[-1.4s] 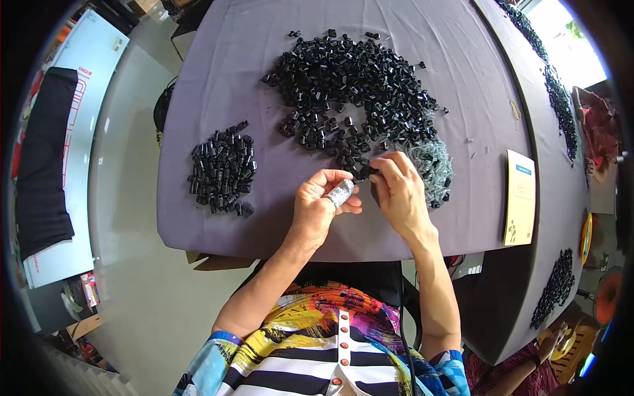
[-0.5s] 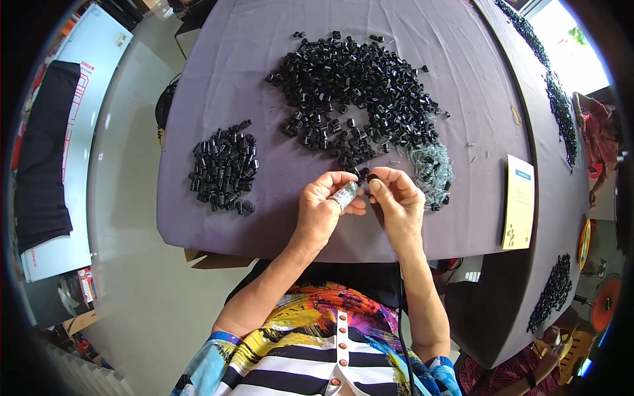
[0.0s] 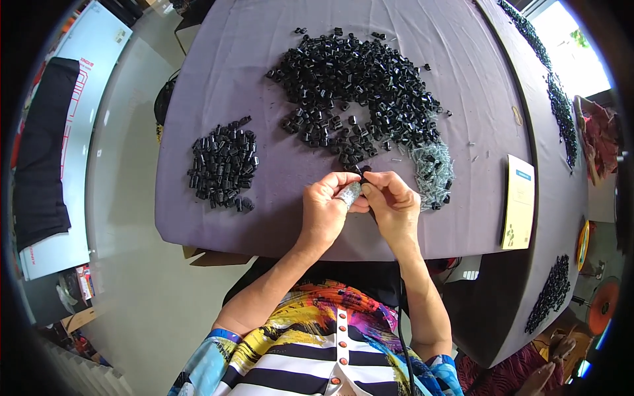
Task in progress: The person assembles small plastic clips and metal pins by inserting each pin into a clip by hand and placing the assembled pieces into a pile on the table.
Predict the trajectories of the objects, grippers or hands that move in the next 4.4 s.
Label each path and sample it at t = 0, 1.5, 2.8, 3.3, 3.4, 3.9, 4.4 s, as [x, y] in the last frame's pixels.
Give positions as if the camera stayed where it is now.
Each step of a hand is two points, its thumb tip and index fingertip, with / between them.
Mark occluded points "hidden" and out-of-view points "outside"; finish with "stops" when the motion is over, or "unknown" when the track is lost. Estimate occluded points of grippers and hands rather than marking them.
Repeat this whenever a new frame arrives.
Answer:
black plastic clip: [362, 182] hidden hidden hidden hidden hidden [269, 186]
left hand: [354, 185]/[362, 178] [357, 197]/[362, 199] [304, 138]/[306, 133] [324, 112]/[333, 111] [322, 113]/[331, 113] [323, 109]/[329, 105] [355, 189]/[361, 185]
right hand: [365, 187]/[366, 178] [367, 201]/[366, 196] [401, 164]/[399, 161] [389, 190]/[387, 183] [387, 189]/[386, 183] [385, 189]/[385, 181] [380, 191]/[376, 190]

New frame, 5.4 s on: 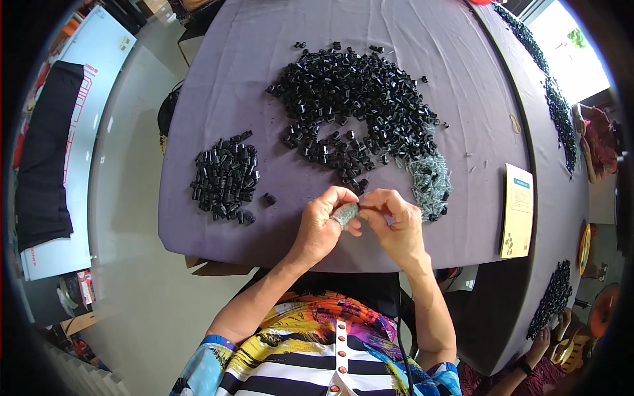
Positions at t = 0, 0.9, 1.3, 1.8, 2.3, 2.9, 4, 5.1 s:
black plastic clip: [359, 205] [357, 193] [361, 199] [358, 201] hidden hidden hidden [266, 195]
black plastic clip half: hidden [380, 189] [371, 195] [360, 199] hidden hidden hidden hidden
left hand: [350, 208]/[357, 200] [349, 197]/[354, 193] [351, 202]/[360, 195] [350, 206]/[357, 197] [358, 219]/[358, 210] [354, 218]/[360, 220] [346, 222]/[353, 213] [340, 201]/[355, 189]
right hand: [372, 209]/[372, 195] [377, 192]/[373, 186] [372, 196]/[367, 188] [365, 202]/[359, 192] [373, 223]/[366, 206] [368, 221]/[365, 211] [394, 195]/[393, 194] [388, 194]/[385, 186]

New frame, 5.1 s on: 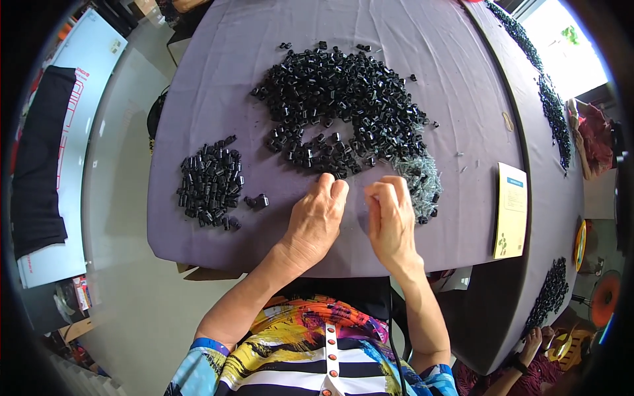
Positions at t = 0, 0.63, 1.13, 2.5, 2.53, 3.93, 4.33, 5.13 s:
black plastic clip: hidden [344, 205] [345, 211] [329, 193] [331, 195] [341, 211] hidden hidden
left hand: [327, 205]/[342, 193] [334, 208]/[345, 196] [336, 212]/[344, 203] [317, 197]/[321, 185] [320, 198]/[324, 187] [335, 217]/[338, 216] [334, 221]/[341, 223] [311, 222]/[316, 211]
right hand: [376, 198]/[373, 190] [355, 209]/[352, 200] [353, 213]/[354, 199] [352, 195]/[349, 182] [352, 196]/[349, 184] [349, 226]/[344, 211] [349, 223]/[347, 215] [383, 196]/[382, 192]

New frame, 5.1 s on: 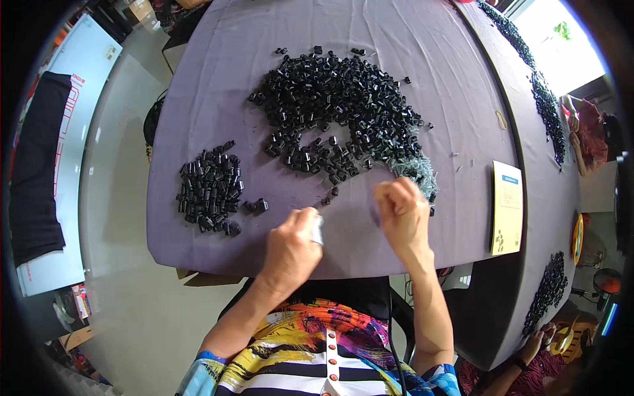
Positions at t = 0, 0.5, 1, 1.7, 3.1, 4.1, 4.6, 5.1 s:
black plastic clip: [326, 201] [326, 201] [332, 203] [339, 207] [329, 194] [335, 194] hidden hidden
left hand: [311, 224]/[315, 213] [285, 212]/[286, 203] [320, 206]/[325, 195] [330, 212]/[341, 203] [322, 206]/[324, 190] [327, 205]/[333, 195] [336, 219]/[342, 206] [340, 221]/[342, 219]
right hand: [381, 197]/[379, 193] [383, 164]/[384, 161] [386, 186]/[386, 183] [349, 209]/[345, 204] [340, 183]/[336, 173] [340, 201]/[339, 191] [348, 220]/[345, 210] [354, 227]/[349, 211]

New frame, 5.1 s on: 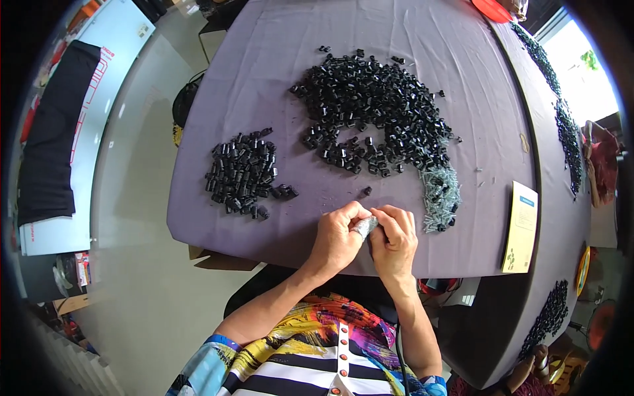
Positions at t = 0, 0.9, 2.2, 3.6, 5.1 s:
left hand: [364, 220]/[366, 218] [367, 218]/[371, 210] [355, 192]/[362, 188] [359, 196]/[367, 189] [359, 198]/[371, 192]
right hand: [377, 227]/[375, 211] [381, 225]/[380, 220] [414, 184]/[415, 180] [392, 175]/[391, 167] [373, 200]/[374, 190]

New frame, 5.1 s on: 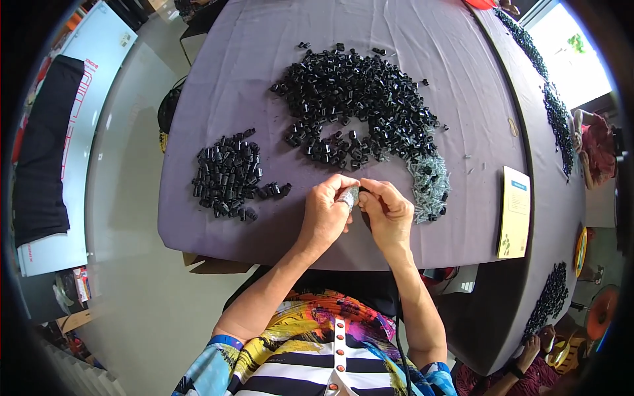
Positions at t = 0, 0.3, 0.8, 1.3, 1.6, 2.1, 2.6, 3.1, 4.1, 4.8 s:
black plastic clip: [361, 189] [363, 199] hidden hidden hidden [365, 202] [327, 197] [290, 192] stops
left hand: [347, 192]/[359, 186] [351, 203]/[361, 200] [350, 200]/[355, 198] [348, 198]/[353, 201] [346, 198]/[353, 200] [353, 210]/[355, 206] [307, 195]/[303, 189] [368, 162]/[372, 150] [384, 182]/[387, 174] [373, 182]/[379, 176]
right hand: [362, 194]/[361, 183] [368, 210]/[363, 177] [364, 202]/[363, 191] [361, 203]/[361, 196] [362, 202]/[360, 194] [376, 205]/[377, 201] [412, 173]/[415, 172] [411, 175]/[411, 170] [402, 198]/[402, 191] [387, 184]/[388, 182]

